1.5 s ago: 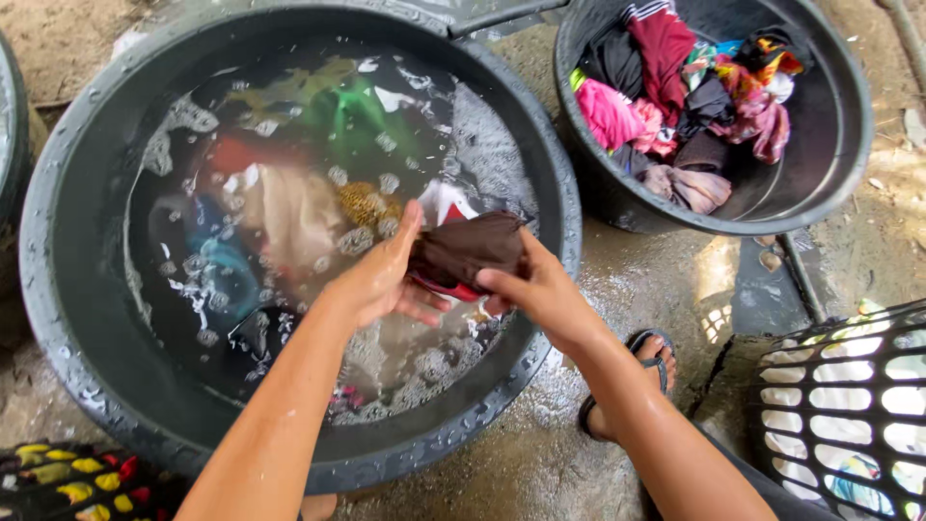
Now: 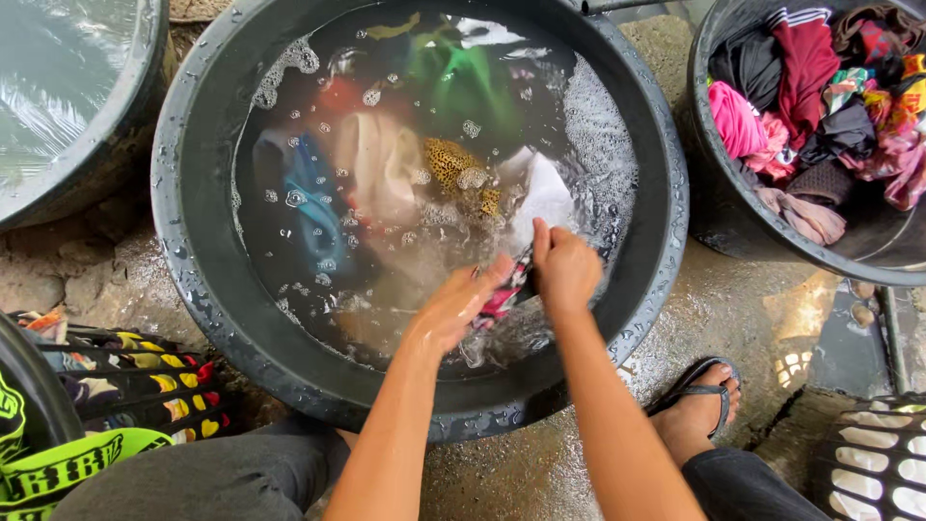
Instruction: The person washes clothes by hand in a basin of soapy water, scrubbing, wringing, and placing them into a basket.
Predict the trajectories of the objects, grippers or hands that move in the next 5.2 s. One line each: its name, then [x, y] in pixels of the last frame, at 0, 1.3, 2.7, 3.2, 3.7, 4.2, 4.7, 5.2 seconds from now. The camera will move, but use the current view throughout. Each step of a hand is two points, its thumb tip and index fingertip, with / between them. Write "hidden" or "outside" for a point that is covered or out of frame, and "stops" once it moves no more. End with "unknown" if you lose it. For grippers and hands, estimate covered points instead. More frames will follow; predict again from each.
dark garment with pink and white print: [503, 294] [487, 257] [613, 210] outside stops
yellow leopard-print garment: [457, 172] [457, 172] [457, 172] [468, 209] [510, 248] [575, 281] [533, 304] [560, 268]
left hand: [498, 262]/[497, 284] [493, 216]/[486, 243] [498, 241]/[472, 249] [479, 295]/[454, 283] [455, 154]/[447, 169] [482, 245]/[493, 244] [522, 315]/[515, 281] [538, 292]/[544, 284]
right hand: [537, 220]/[550, 251] [553, 242]/[498, 245] [645, 223]/[662, 212] [609, 212]/[612, 195] [594, 249]/[571, 255] [757, 221]/[701, 226] [544, 302]/[527, 287] [575, 270]/[568, 228]

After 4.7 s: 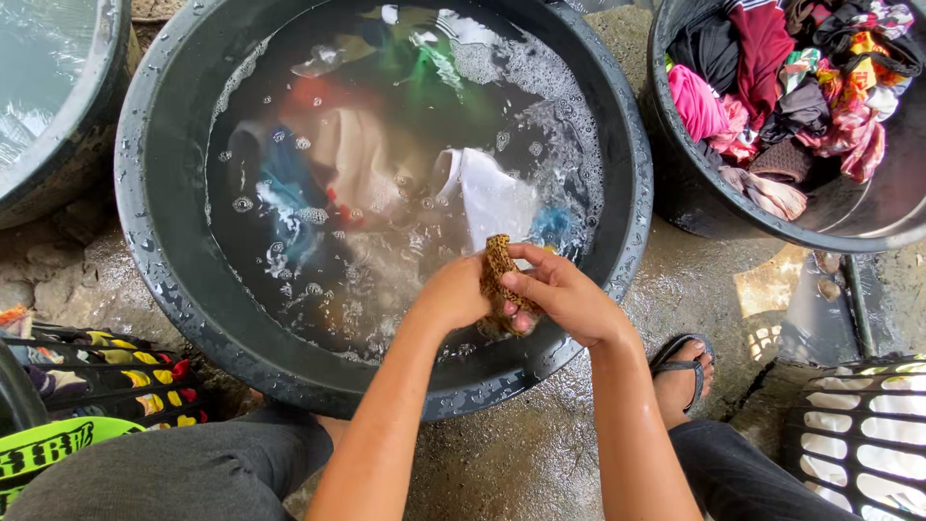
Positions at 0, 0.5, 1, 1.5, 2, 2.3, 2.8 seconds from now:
yellow leopard-print garment: [501, 278] [523, 241] [493, 285] [479, 286] [509, 252] [491, 286] [498, 281]
left hand: [495, 297]/[488, 266] [509, 273]/[515, 267] [466, 266]/[466, 282] [467, 236]/[483, 249] [468, 247]/[480, 260] [478, 271]/[466, 283] [514, 317]/[493, 270]
right hand: [512, 277]/[497, 266] [539, 244]/[532, 206] [531, 249]/[537, 257] [492, 232]/[492, 248] [469, 246]/[473, 269] [513, 240]/[530, 252] [513, 252]/[510, 259]

